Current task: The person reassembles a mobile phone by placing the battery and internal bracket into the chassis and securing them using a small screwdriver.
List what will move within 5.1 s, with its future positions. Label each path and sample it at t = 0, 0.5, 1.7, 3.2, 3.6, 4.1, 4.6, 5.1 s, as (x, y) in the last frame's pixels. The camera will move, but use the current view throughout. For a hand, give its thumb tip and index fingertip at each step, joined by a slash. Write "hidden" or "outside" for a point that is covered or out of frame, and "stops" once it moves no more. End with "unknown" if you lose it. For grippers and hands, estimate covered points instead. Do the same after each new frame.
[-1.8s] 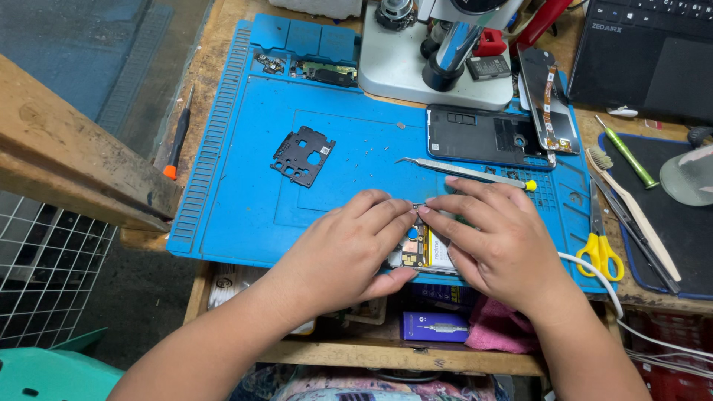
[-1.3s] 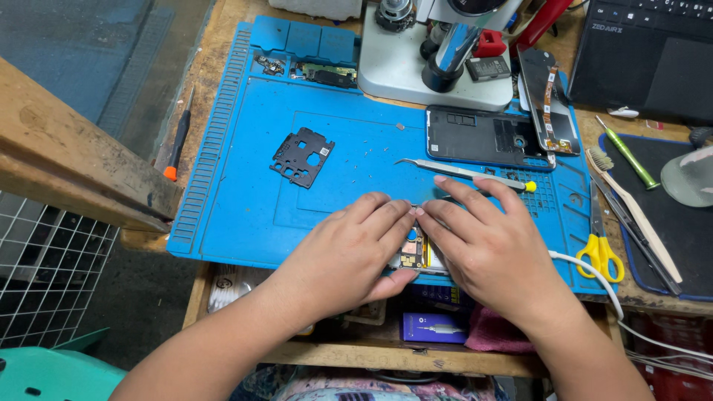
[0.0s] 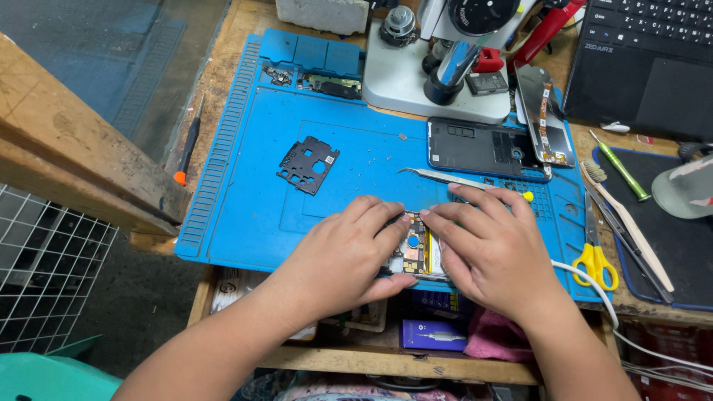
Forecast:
black plastic phone bracket: (309, 165) (309, 165) (312, 145) (435, 237) (432, 261) (414, 239) (405, 238) (400, 241)
left hand: (407, 282)/(404, 220) (406, 282)/(402, 219) (307, 172)/(300, 117) (404, 233)/(420, 193) (407, 309)/(431, 209) (405, 277)/(425, 190) (387, 243)/(402, 208) (387, 266)/(403, 212)
right hand: (446, 246)/(427, 215) (451, 249)/(426, 225) (502, 205)/(488, 182) (460, 243)/(463, 222) (457, 262)/(448, 255) (424, 281)/(413, 251) (415, 282)/(402, 258) (419, 284)/(401, 259)

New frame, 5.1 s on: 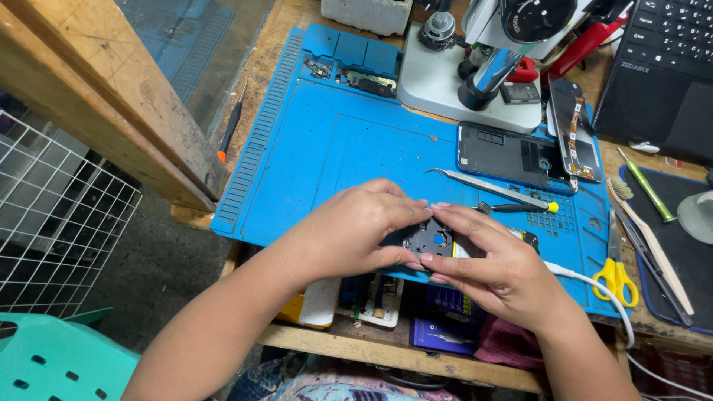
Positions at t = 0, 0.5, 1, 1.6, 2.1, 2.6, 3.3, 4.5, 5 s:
left hand: (412, 264)/(431, 212) (409, 255)/(426, 211) (414, 260)/(419, 221) (418, 264)/(426, 229) (435, 268)/(430, 225) (427, 274)/(438, 207) (429, 276)/(438, 210) (421, 281)/(417, 215) (424, 279)/(416, 207)
right hand: (441, 284)/(426, 258) (438, 282)/(422, 256) (438, 284)/(420, 258) (460, 262)/(448, 235) (449, 266)/(447, 236) (445, 274)/(446, 216) (449, 265)/(452, 210) (422, 288)/(437, 214) (419, 284)/(432, 212)

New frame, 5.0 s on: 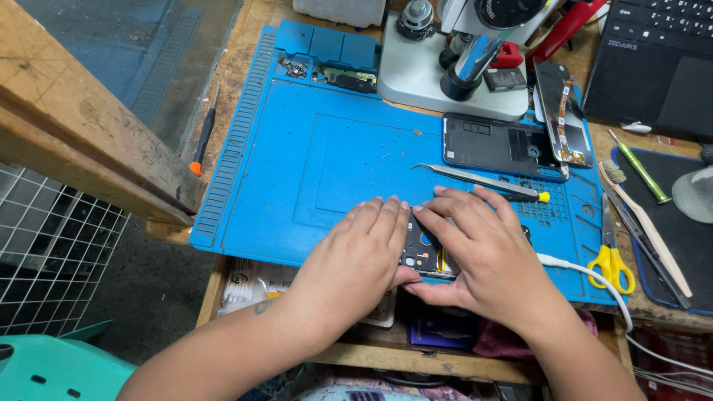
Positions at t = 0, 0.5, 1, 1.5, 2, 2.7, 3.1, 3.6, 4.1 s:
left hand: (413, 280)/(400, 205) (409, 274)/(395, 221) (410, 274)/(395, 221) (397, 269)/(395, 220) (416, 276)/(397, 225) (414, 282)/(425, 233) (442, 308)/(428, 237) (435, 307)/(427, 243) (429, 303)/(430, 244)
right hand: (408, 286)/(416, 211) (410, 289)/(409, 211) (410, 288)/(409, 210) (411, 288)/(405, 213) (417, 296)/(418, 217) (445, 299)/(447, 272) (623, 241)/(629, 230) (650, 254)/(659, 250) (574, 242)/(579, 230)

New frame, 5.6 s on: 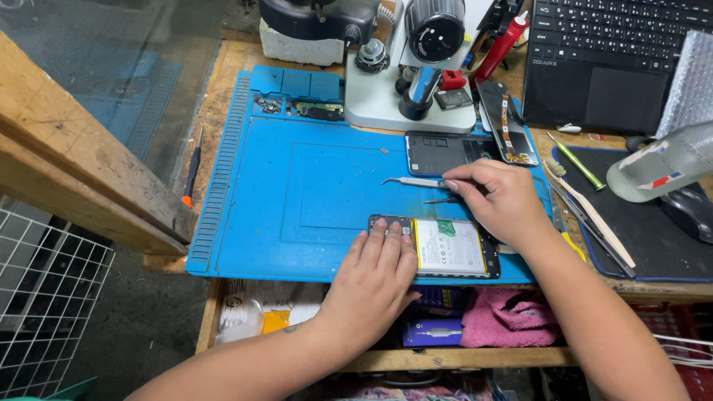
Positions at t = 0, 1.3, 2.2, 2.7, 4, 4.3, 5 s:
black screwdriver with yellow cap: (455, 200) (468, 200) (414, 143) (388, 152) (457, 210) stops
small dark square phone component: (436, 200) (436, 200) (393, 192) (370, 188) (422, 242) stops
right hand: (451, 184)/(448, 176) (492, 210)/(491, 197) (413, 157)/(425, 114) (392, 161)/(402, 121) (463, 214)/(476, 182) (464, 216)/(477, 183) (464, 222)/(477, 184)

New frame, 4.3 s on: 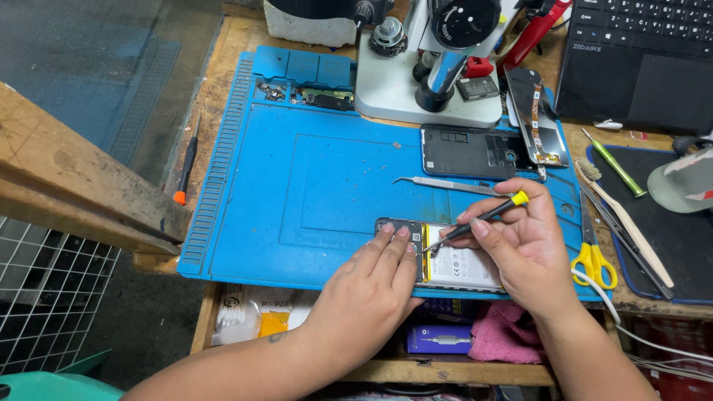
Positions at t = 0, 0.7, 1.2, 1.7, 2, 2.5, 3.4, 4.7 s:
black screwdriver with yellow cap: (476, 223) (477, 227) (478, 227) (438, 228) (446, 237) (451, 235) (450, 240) (441, 183)
small dark square phone component: (433, 250) (434, 254) (435, 253) hidden hidden hidden hidden (403, 210)
right hand: (480, 225)/(496, 189) (479, 232)/(497, 190) (477, 235)/(498, 189) (431, 243)/(440, 199) (443, 247)/(448, 210) (440, 247)/(451, 210) (430, 250)/(449, 210) (430, 202)/(451, 149)

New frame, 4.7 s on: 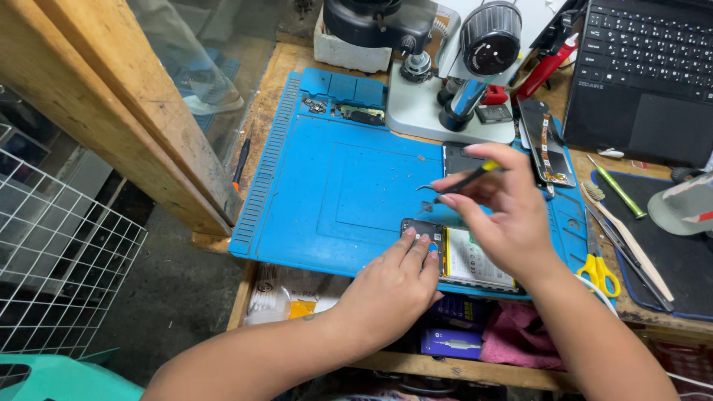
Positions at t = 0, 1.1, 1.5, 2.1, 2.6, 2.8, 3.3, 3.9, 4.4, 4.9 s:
black screwdriver with yellow cap: (462, 184) (488, 197) (482, 199) (483, 200) (486, 201) (477, 208) (471, 209) (467, 209) (465, 210) (459, 193)
right hand: (452, 201)/(473, 154) (480, 199)/(501, 159) (476, 201)/(499, 165) (476, 201)/(499, 166) (473, 210)/(501, 166) (458, 222)/(482, 180) (443, 220)/(467, 179) (459, 229)/(472, 184) (456, 222)/(466, 180) (450, 206)/(466, 154)

